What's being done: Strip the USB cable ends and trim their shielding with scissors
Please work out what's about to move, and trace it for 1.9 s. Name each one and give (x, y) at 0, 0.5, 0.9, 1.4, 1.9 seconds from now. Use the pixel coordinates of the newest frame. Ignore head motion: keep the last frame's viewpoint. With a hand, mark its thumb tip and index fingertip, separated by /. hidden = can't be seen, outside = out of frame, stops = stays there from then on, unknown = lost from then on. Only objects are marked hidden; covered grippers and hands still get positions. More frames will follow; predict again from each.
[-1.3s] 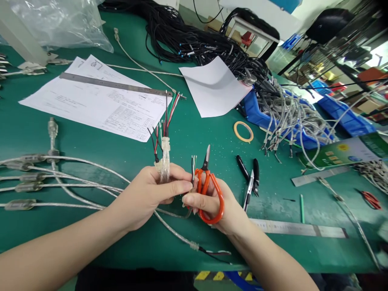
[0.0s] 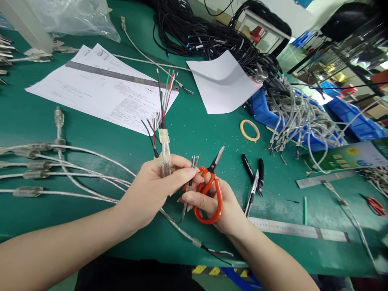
orange-handled scissors: (209, 185) (204, 190) (202, 193) (201, 194) (209, 188)
right hand: (182, 201)/(192, 195) (176, 204)/(186, 202) (176, 203)/(184, 203) (176, 203)/(184, 205) (182, 196)/(188, 195)

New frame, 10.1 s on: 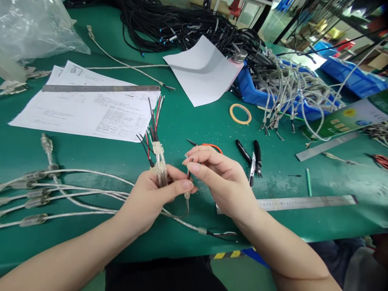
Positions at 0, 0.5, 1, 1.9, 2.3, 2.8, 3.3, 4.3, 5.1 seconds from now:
bundle of silver USB cables: (161, 167) (161, 166) (159, 164) (156, 161) (161, 164) (159, 162) (161, 164) (165, 168) (147, 156)
left hand: (195, 182)/(186, 184) (195, 181)/(186, 183) (194, 176)/(184, 182) (191, 174)/(183, 181) (194, 180)/(185, 183) (194, 176)/(184, 179) (192, 177)/(186, 182) (194, 181)/(191, 184) (180, 166)/(177, 167)
right hand: (190, 167)/(190, 166) (191, 164)/(191, 164) (191, 167)/(191, 167) (188, 166)/(191, 169) (197, 158)/(198, 169) (207, 150)/(204, 152) (190, 163)/(191, 165) (248, 124)/(248, 134) (177, 178)/(184, 180)

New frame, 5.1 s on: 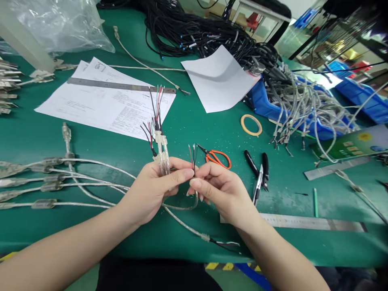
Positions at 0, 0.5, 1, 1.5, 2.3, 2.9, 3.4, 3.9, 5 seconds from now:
bundle of silver USB cables: (163, 157) (163, 155) (162, 155) (161, 155) (151, 153) (151, 151) stops
left hand: (194, 170)/(190, 171) (195, 171)/(192, 178) (193, 169)/(191, 175) (193, 170)/(191, 176) (185, 163)/(185, 167) (185, 164)/(183, 168) (186, 164)/(184, 172) (186, 165)/(185, 172) (186, 160)/(184, 167)
right hand: (190, 181)/(196, 185) (191, 181)/(193, 187) (194, 179)/(190, 187) (189, 180)/(188, 190) (180, 189)/(181, 195) (181, 191)/(176, 200) (178, 194)/(173, 205) (178, 194)/(176, 206) (183, 187)/(178, 195)

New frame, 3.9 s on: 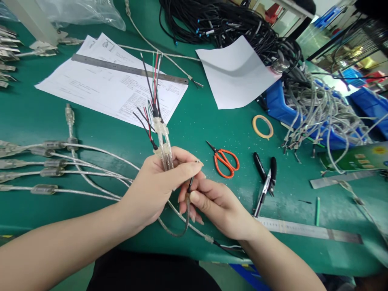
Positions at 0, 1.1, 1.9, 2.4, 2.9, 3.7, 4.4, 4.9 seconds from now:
bundle of silver USB cables: (164, 146) (166, 145) (160, 135) (168, 138) (173, 144) (186, 161) stops
left hand: (202, 163)/(202, 172) (202, 158)/(201, 166) (193, 139)/(193, 143) (200, 159)/(195, 161) (212, 166)/(206, 178) (216, 187)/(204, 192) (216, 186)/(209, 192) (216, 184)/(213, 187)
right hand: (190, 194)/(186, 206) (195, 187)/(189, 194) (202, 181)/(194, 188) (195, 187)/(187, 194) (201, 186)/(194, 194) (220, 175)/(223, 175) (217, 178)/(221, 181) (221, 174)/(227, 180)

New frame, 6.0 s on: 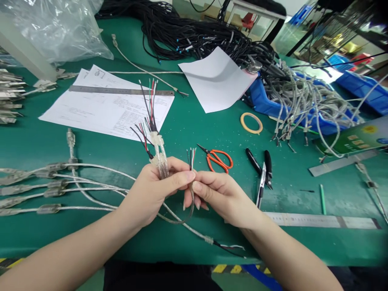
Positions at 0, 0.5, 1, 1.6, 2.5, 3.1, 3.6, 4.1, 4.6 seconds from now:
bundle of silver USB cables: (161, 158) (151, 152) (151, 152) (158, 152) (159, 156) (160, 158) (151, 152) stops
left hand: (196, 171)/(191, 178) (187, 162)/(187, 169) (186, 163)/(181, 170) (190, 166)/(189, 165) (194, 171)/(192, 180) (191, 172)/(186, 177) (186, 163)/(183, 169) (183, 162)/(181, 166) (182, 160)/(179, 167)
right hand: (190, 184)/(186, 202) (182, 192)/(170, 204) (181, 193)/(170, 206) (187, 185)/(188, 187) (188, 183)/(192, 190) (182, 190)/(197, 190) (178, 194)/(188, 195) stops

